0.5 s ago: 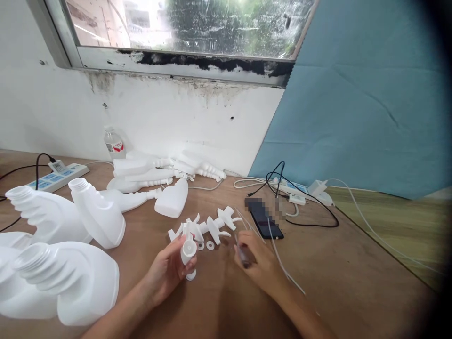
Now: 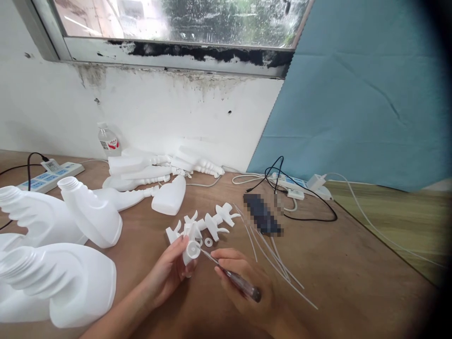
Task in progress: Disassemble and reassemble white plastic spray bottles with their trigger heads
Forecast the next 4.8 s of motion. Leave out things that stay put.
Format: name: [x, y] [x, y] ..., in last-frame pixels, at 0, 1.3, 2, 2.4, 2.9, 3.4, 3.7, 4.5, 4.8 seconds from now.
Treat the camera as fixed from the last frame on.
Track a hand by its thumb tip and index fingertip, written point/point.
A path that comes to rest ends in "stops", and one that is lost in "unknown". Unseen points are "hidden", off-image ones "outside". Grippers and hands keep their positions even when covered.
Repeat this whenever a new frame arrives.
clear-handled screwdriver: [233, 277] [235, 285] [225, 305] [237, 287] [238, 281] [238, 267] [236, 257] [220, 254] [226, 247]
white trigger spray head: [192, 248] [192, 249] [191, 250] [191, 253] [193, 256] [192, 257] [192, 257] [190, 248] [182, 239]
left hand: [189, 236]/[195, 243] [190, 239]/[195, 246] [188, 240]/[194, 246] [192, 241]/[194, 244] [196, 241]/[199, 242] [193, 242]/[195, 248] [193, 241]/[196, 248] [193, 237]/[196, 238] [190, 241]/[188, 236]
right hand: [223, 272]/[219, 266] [220, 275]/[220, 272] [212, 287]/[213, 282] [219, 279]/[219, 276] [219, 278]/[220, 274] [224, 265]/[228, 264] [227, 256]/[230, 257] [220, 250]/[220, 253] [228, 242]/[229, 248]

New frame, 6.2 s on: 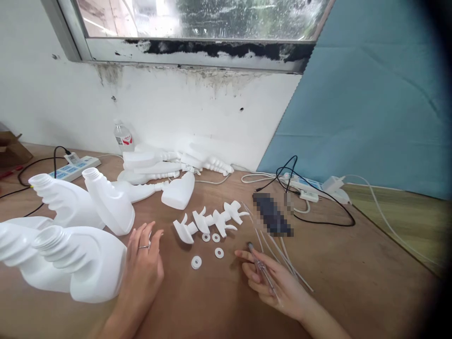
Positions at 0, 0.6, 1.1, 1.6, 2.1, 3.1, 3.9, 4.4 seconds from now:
clear-handled screwdriver: [263, 271] [234, 297] [251, 278] [253, 262] stops
white plastic bottle: [204, 155] [204, 155] [204, 155] [235, 160] [220, 232] [234, 224] [233, 232] [228, 230]
white trigger spray head: [227, 169] [227, 169] [229, 168] [302, 173] [277, 189] [319, 185] stops
left hand: [153, 250]/[163, 233] [169, 254]/[176, 243] [246, 288]/[242, 283] [201, 238]/[199, 211] [198, 230]/[198, 216] [203, 241]/[214, 238] [208, 260]/[197, 226] [182, 231]/[199, 224]
right hand: [250, 249]/[239, 258] [238, 184]/[238, 185] [225, 170]/[227, 165] [289, 177]/[288, 170] [267, 190]/[263, 191] [298, 200]/[265, 196] [288, 180]/[273, 197] [285, 194]/[260, 191]

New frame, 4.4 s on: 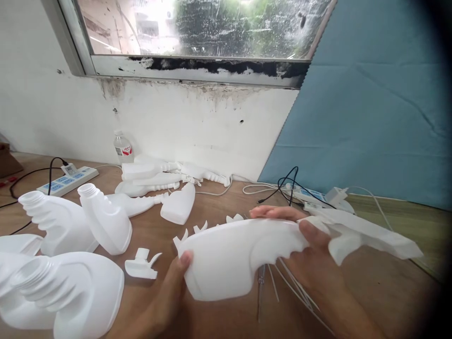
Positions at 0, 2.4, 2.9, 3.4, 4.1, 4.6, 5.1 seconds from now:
clear-handled screwdriver: [260, 287] [260, 287] [260, 287] [260, 287] [260, 287] [261, 289] [225, 264]
white plastic bottle: [237, 256] [149, 204] [147, 208] stops
white trigger spray head: [360, 235] hidden outside [228, 246] [208, 262] [191, 268] [189, 278]
translucent dip tube: hidden hidden [332, 247] [311, 323] [294, 281] hidden hidden
white ring gasket: hidden hidden hidden hidden [206, 258] [190, 256] [190, 270]
left hand: [183, 252]/[201, 243] [160, 225]/[143, 221] [163, 222]/[126, 209] [211, 268]/[200, 230] [197, 249]/[203, 248] [191, 245]/[197, 256] [192, 245]/[195, 262]

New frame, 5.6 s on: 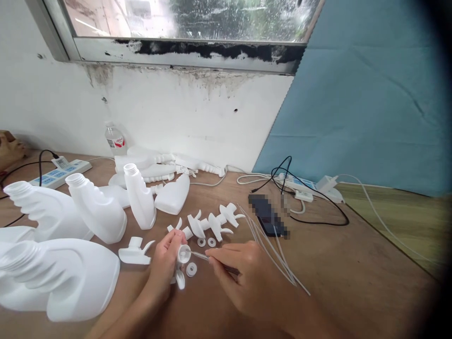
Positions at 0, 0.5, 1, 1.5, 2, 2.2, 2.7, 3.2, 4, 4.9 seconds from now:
clear-handled screwdriver: [219, 265] [202, 268] [210, 269] [215, 269] [209, 268] [207, 270] [218, 264] [224, 259] [214, 256] [220, 265]
white ring gasket: [184, 253] [183, 256] [182, 256] [179, 255] [175, 249] [175, 248] [179, 252] [186, 256] [183, 253] [187, 258]
left hand: [183, 232]/[184, 246] [185, 232]/[182, 248] [182, 231]/[180, 249] [180, 233]/[178, 252] [172, 230]/[173, 244] [172, 230]/[172, 243] [180, 229]/[179, 247] [185, 230]/[182, 248] [187, 228]/[183, 246] [193, 233]/[188, 250]
right hand: [215, 259]/[216, 276] [210, 282]/[206, 287] [214, 270]/[209, 281] [208, 265]/[206, 284] [205, 261]/[192, 269] [203, 268]/[190, 261] [211, 255]/[205, 277] [216, 249]/[215, 275] [218, 242]/[211, 250] [225, 255]/[215, 261]

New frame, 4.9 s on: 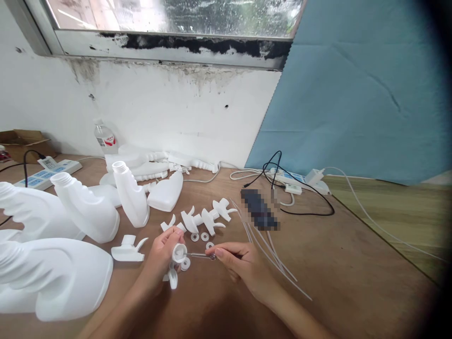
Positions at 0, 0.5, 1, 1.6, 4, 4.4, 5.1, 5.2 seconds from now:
clear-handled screwdriver: [210, 256] [211, 253] [212, 254] [243, 220] [238, 232] stops
white trigger spray head: [177, 259] [180, 260] [178, 243] [146, 267] [167, 268] stops
white plastic bottle: [184, 159] [184, 159] [184, 159] [184, 159] [183, 157] [216, 195] [203, 272] [220, 273]
white trigger spray head: [214, 168] [214, 168] [214, 168] [214, 168] [217, 162] [322, 189] [277, 192] [283, 190]
left hand: [184, 227]/[180, 244] [185, 230]/[182, 245] [187, 239]/[187, 238] [143, 278]/[159, 269] unknown
right hand: [214, 246]/[206, 253] [214, 244]/[207, 250] [212, 245]/[208, 252] [247, 227]/[240, 215] [210, 164]/[212, 161] [294, 199]/[288, 190] [258, 193]/[237, 212] [279, 201]/[226, 190]

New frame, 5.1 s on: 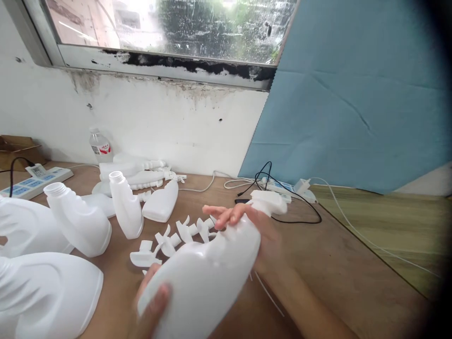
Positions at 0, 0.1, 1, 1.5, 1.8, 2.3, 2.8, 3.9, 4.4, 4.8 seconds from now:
clear-handled screwdriver: [232, 241] [232, 241] [232, 241] [232, 241] [232, 241] [232, 241] [232, 241] [239, 245] [254, 186] [234, 238]
white plastic bottle: [201, 281] [216, 282] [186, 254] [221, 177] [221, 170] stops
white trigger spray head: [267, 203] [273, 202] outside outside outside [275, 176] [235, 212] [195, 241] [186, 242] [188, 241]
translucent dip tube: hidden hidden hidden [360, 222] [330, 206] [279, 252] [291, 266] [243, 255] stops
left hand: [179, 284]/[175, 263] [177, 273]/[178, 266] [162, 246]/[167, 236] [215, 180]/[211, 177] [221, 177]/[216, 174] [207, 188]/[201, 186] [202, 218]/[202, 210] [190, 233]/[194, 221] [186, 229]/[188, 221] [187, 229]/[189, 220]
right hand: [251, 204]/[232, 222] [269, 212]/[222, 201] unknown

